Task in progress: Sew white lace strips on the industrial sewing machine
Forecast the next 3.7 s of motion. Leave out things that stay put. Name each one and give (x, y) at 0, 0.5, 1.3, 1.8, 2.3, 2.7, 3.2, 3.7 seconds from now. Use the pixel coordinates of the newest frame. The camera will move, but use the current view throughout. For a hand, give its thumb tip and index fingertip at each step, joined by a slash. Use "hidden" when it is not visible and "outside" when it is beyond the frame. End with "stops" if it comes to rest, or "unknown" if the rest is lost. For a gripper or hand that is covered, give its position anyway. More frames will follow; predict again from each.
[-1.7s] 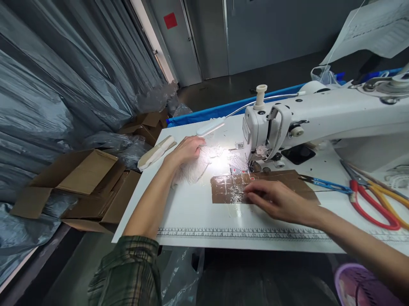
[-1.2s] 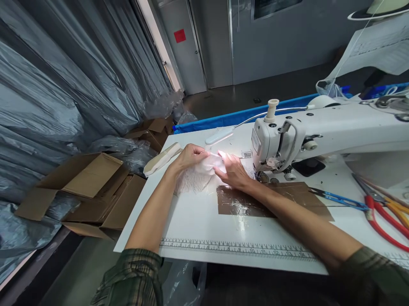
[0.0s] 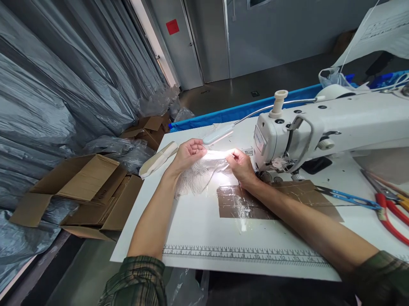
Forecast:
white lace piece: (214, 162) (216, 160) (232, 148) (241, 141) stops
right hand: (227, 157)/(227, 161) (229, 155)/(230, 160) outside unknown

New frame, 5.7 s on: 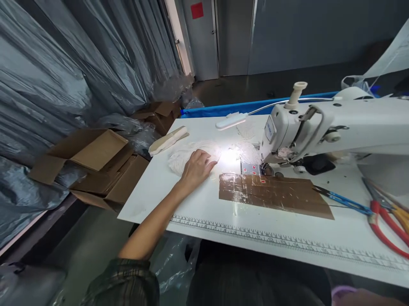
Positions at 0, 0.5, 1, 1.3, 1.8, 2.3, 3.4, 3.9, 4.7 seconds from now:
white lace piece: (203, 153) (206, 156) (267, 212) (273, 229) (275, 190) (256, 188) (253, 189) stops
left hand: (215, 164)/(212, 163) (207, 159)/(206, 164) (269, 205)/(259, 192) (259, 198)/(257, 183) (256, 194)/(257, 185) (260, 197)/(249, 175) (253, 182)/(240, 171) (253, 183)/(241, 173) (247, 185)/(241, 174)

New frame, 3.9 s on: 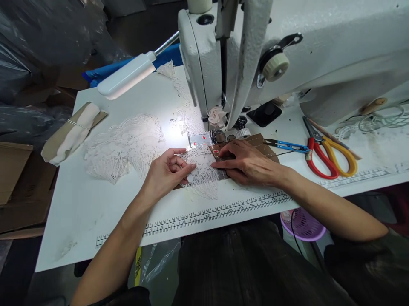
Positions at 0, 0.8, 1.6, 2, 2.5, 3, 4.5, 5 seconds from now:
white lace piece: (202, 170) (201, 171) (202, 170) (212, 172) (214, 172) (209, 167) (210, 162) (209, 160)
left hand: (201, 166)/(189, 154) (196, 169)/(189, 154) (194, 169)/(190, 153) (209, 169)/(213, 161) (208, 168)/(211, 158) (209, 158)/(212, 148) (211, 158)/(214, 153) (211, 160)/(215, 150)
right hand: (225, 170)/(212, 170) (225, 170)/(211, 168) (223, 170)/(211, 168) (222, 170)/(210, 167) (222, 170)/(211, 168) (222, 163)/(211, 160) (225, 161)/(212, 159) (225, 160)/(211, 154)

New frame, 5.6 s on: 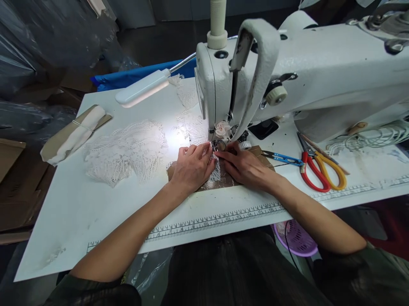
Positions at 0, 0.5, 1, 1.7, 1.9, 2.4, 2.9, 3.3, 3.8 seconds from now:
left hand: (215, 160)/(214, 151) (212, 176)/(210, 171) (216, 179)/(213, 172) (212, 163)/(211, 164) (212, 165)/(215, 165) (212, 168)/(218, 163) (217, 172)/(212, 166) (211, 168)/(210, 167) (214, 174)/(214, 176)
right hand: (225, 162)/(216, 156) (235, 157)/(226, 152) (231, 162)/(222, 161) (226, 176)/(210, 172) (226, 176)/(213, 174) (228, 175)/(218, 175) (218, 170)/(216, 168) (226, 171)/(215, 165) (220, 180)/(218, 176)

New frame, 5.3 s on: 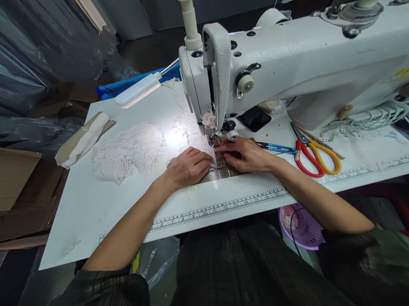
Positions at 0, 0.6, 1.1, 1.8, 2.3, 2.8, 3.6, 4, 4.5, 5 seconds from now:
white lace piece: (202, 144) (202, 146) (202, 148) (201, 143) (200, 141) (197, 138) (196, 136) (194, 134) (193, 131) (190, 127)
left hand: (211, 166)/(213, 166) (209, 167)/(210, 170) (209, 168)/(210, 170) (211, 176)/(210, 175) (210, 175)/(212, 168) (210, 173)/(212, 160) (213, 173)/(211, 155) (212, 170)/(210, 154) (214, 168)/(211, 149) (212, 166)/(210, 146)
right hand: (225, 159)/(212, 157) (225, 157)/(211, 155) (225, 162)/(213, 162) (222, 163)/(213, 160) (221, 159)/(211, 157) (221, 155)/(212, 150) (222, 157)/(211, 149) (222, 157)/(211, 152) (222, 155)/(212, 150) (222, 140)/(225, 145)

